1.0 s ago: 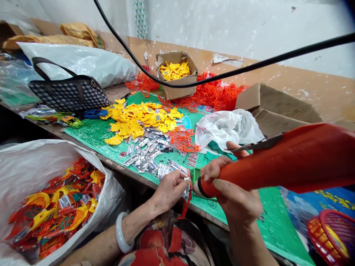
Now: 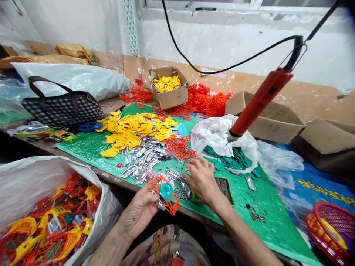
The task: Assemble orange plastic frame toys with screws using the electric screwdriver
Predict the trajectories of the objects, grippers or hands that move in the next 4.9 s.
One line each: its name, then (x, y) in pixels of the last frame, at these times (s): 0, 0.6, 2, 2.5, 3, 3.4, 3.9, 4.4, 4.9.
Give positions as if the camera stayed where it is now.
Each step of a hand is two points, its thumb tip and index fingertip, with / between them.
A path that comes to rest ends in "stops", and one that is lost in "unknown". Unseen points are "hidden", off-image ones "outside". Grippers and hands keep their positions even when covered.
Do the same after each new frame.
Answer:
orange toy frame with teal roof: (165, 194) (163, 191) (179, 181) (178, 179) (179, 184) (180, 186) (182, 184) (182, 183) (179, 190)
silver side panel: (176, 175) (172, 173) (177, 188) (179, 188) hidden hidden hidden hidden hidden
left hand: (162, 193)/(163, 177) (161, 184)/(164, 176) (172, 184)/(179, 185) (175, 191)/(181, 185) (178, 202)/(183, 196) (175, 202)/(182, 198) (171, 198)/(179, 193) (172, 196)/(181, 193) (175, 203)/(180, 211)
right hand: (185, 173)/(185, 170) (182, 173)/(184, 177) (179, 187)/(181, 177) (187, 191)/(185, 187) (190, 199)/(188, 197) (189, 199)/(187, 195) (191, 198)/(188, 194) (191, 196)/(187, 193) (180, 200)/(179, 200)

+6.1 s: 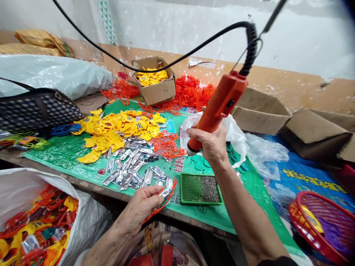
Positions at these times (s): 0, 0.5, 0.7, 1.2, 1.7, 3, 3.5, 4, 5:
red electric screwdriver: (216, 111) (208, 141) (206, 141) (205, 142) (208, 142) (226, 149) (228, 151) (226, 159) (218, 147)
left hand: (167, 200)/(173, 193) (167, 197)/(170, 191) (167, 196)/(171, 193) (168, 195)/(170, 192) (170, 196)/(171, 194) (173, 198)/(175, 194) (173, 199)/(175, 194) (174, 200)/(176, 196) (172, 188)/(173, 190)
right hand: (189, 130)/(197, 125) (186, 150)/(191, 152) (184, 151)/(189, 152) (184, 152)/(188, 153) (186, 151)/(191, 151) (181, 170)/(187, 163) (181, 172)/(192, 142) (179, 176)/(186, 157) (194, 156)/(199, 156)

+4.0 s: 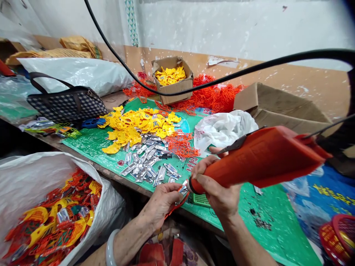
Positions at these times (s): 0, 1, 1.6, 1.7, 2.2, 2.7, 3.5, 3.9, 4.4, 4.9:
red electric screwdriver: hidden (244, 149) (242, 150) (242, 150) (250, 150) hidden hidden hidden hidden (253, 176)
orange toy frame with teal roof: (177, 203) (179, 194) (180, 196) (180, 196) (179, 197) (179, 197) (177, 199) (177, 201) (178, 203) (177, 199)
left hand: (187, 198)/(189, 194) (186, 186)/(186, 187) (187, 186)/(186, 190) (186, 186)/(186, 190) (185, 185)/(185, 183) (185, 186)/(188, 188) (186, 186)/(182, 191) (187, 187)/(179, 197) stops
right hand: (197, 174)/(205, 156) (211, 157)/(216, 157) (210, 157)/(215, 157) (210, 157)/(215, 157) (215, 155)/(220, 155) (208, 177)/(221, 147) (200, 175)/(206, 160) (193, 176)/(201, 160) (190, 183)/(196, 175) (187, 183)/(193, 169)

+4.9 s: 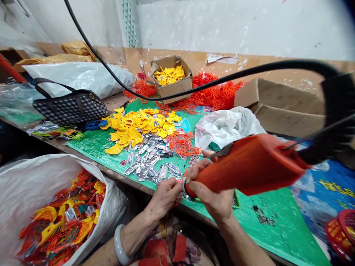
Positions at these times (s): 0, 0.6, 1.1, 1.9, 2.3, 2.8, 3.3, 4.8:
red electric screwdriver: (244, 168) (260, 132) (272, 91) stops
orange toy frame with teal roof: (179, 197) (181, 186) (167, 179) (156, 175) (160, 170) (171, 169) (179, 167) (173, 173)
silver side panel: (183, 185) (179, 181) (162, 168) hidden hidden (164, 155) hidden hidden
yellow toy hood: hidden hidden hidden hidden (163, 158) (175, 162) (191, 170) (193, 181)
left hand: (188, 182)/(180, 194) (177, 186)/(174, 189) (161, 170)/(160, 175) (148, 168)/(154, 168) (153, 163)/(161, 166) (173, 182)/(179, 174) (177, 176)/(185, 168) (176, 196)/(196, 180)
right hand: (187, 181)/(193, 167) (218, 152)/(224, 151) (180, 137)/(179, 129) unknown

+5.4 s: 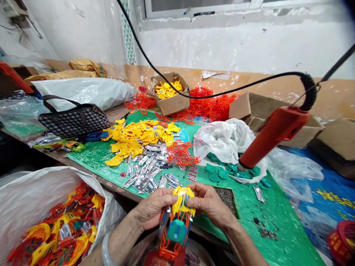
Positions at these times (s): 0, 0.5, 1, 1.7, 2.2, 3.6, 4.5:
orange toy frame with teal roof: (175, 232) (177, 232) (178, 231) (180, 230) (176, 234) outside outside
yellow toy hood: (184, 200) (184, 202) (185, 200) (186, 198) (186, 201) outside outside
left hand: (180, 201)/(185, 204) (177, 190)/(180, 195) (178, 196)/(185, 197) (178, 219)/(188, 203) (186, 207)/(189, 205) outside outside
right hand: (185, 203)/(185, 195) (186, 196)/(187, 200) (183, 210)/(181, 191) (181, 209)/(186, 193) (182, 210)/(187, 193) outside/(169, 265) outside

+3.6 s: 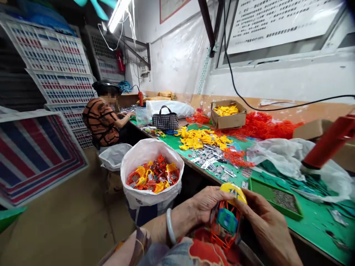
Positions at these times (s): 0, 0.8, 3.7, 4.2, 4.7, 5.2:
red electric screwdriver: (330, 143) (330, 143) hidden (292, 123) (315, 145) (310, 148)
orange toy frame with teal roof: (226, 221) (231, 238) (241, 202) (243, 200) (245, 201) (246, 201)
yellow toy hood: (234, 193) (240, 208) (243, 187) (245, 187) (246, 188) (248, 188)
left hand: (235, 201)/(239, 197) (241, 216)/(245, 214) (248, 187)/(248, 194) (249, 186)/(251, 193) (250, 187)/(252, 194) (252, 187)/(254, 195)
right hand: (238, 200)/(237, 191) (244, 217)/(245, 204) unknown

